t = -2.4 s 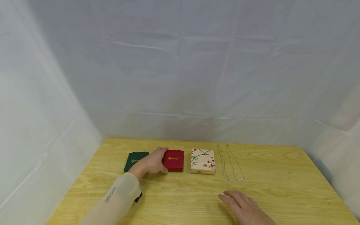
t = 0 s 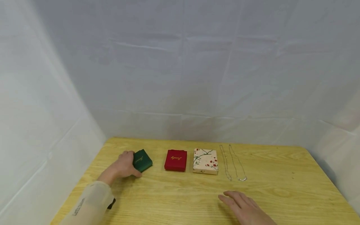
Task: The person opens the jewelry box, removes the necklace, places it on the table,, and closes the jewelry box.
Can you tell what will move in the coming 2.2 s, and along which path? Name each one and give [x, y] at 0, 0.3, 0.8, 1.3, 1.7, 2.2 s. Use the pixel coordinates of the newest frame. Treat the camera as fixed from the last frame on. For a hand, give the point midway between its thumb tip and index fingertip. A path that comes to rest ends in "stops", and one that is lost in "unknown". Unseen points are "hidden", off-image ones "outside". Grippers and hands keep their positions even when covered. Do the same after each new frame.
green jewelry box lid: [141, 161] [141, 161] [141, 158] [148, 158] [159, 161] [177, 173]
left hand: [135, 161] [135, 161] [135, 158] [141, 158] [151, 160] [167, 169]
right hand: [213, 208] [214, 208] [214, 207] [212, 201] [212, 195] [209, 189]

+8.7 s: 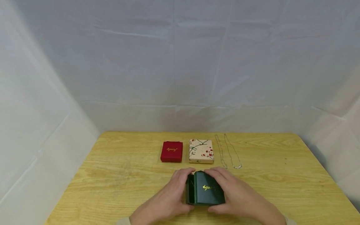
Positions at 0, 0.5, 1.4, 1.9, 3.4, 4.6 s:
green jewelry box lid: [209, 187] [216, 187] [234, 187] [242, 189] [263, 196] [263, 195]
green jewelry box base: [191, 192] [194, 193] [202, 198] [203, 202] [202, 200] [202, 199]
black necklace insert pad: [191, 189] [194, 190] [202, 196] [203, 200] [202, 197] [202, 197]
silver pendant necklace: hidden [196, 191] [202, 197] stops
left hand: [190, 185] [191, 189] [193, 196] [194, 198] [193, 197] [190, 195]
right hand: [200, 186] [205, 186] [223, 184] [230, 185] [253, 195] [246, 188]

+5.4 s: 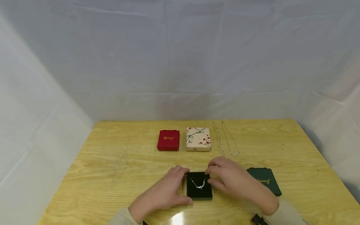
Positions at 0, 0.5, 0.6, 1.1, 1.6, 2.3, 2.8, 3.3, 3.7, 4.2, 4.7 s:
green jewelry box base: [199, 187] [199, 186] [199, 186] [199, 187] [199, 187] [199, 187] [200, 189] [200, 192] [200, 196] stops
black necklace insert pad: [199, 185] [198, 185] [198, 185] [198, 185] [199, 185] [199, 186] [199, 183] [199, 180] stops
left hand: [187, 182] [187, 183] [187, 183] [187, 184] [187, 183] [187, 183] [187, 183] [187, 182] [187, 177] stops
right hand: [202, 175] [203, 179] [203, 179] [203, 177] [203, 178] [198, 176] [200, 173] [200, 169] [201, 167] stops

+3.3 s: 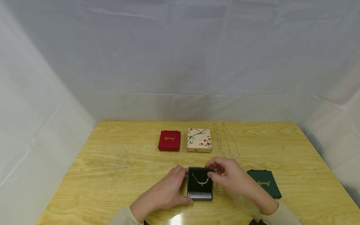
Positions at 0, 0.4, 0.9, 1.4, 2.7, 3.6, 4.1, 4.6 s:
silver pendant necklace: [202, 183] [202, 181] [201, 180] [201, 181] [197, 179] [197, 173] [196, 166] [195, 161]
left hand: [187, 183] [188, 177] [188, 174] [189, 175] [188, 172] [189, 174] [191, 177] [191, 179]
right hand: [201, 169] [201, 168] [201, 167] [201, 165] [194, 180] [194, 171] [192, 164] [190, 159]

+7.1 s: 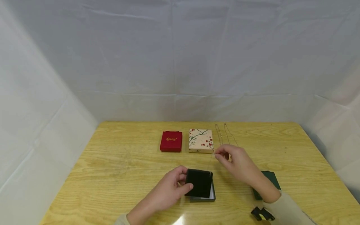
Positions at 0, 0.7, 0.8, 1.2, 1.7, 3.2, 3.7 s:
silver pendant necklace: [214, 156] [216, 155] [216, 155] [216, 153] [218, 152] [248, 133] [267, 125]
right hand: [209, 154] [212, 153] [212, 153] [213, 152] [214, 151] [242, 134] [260, 125]

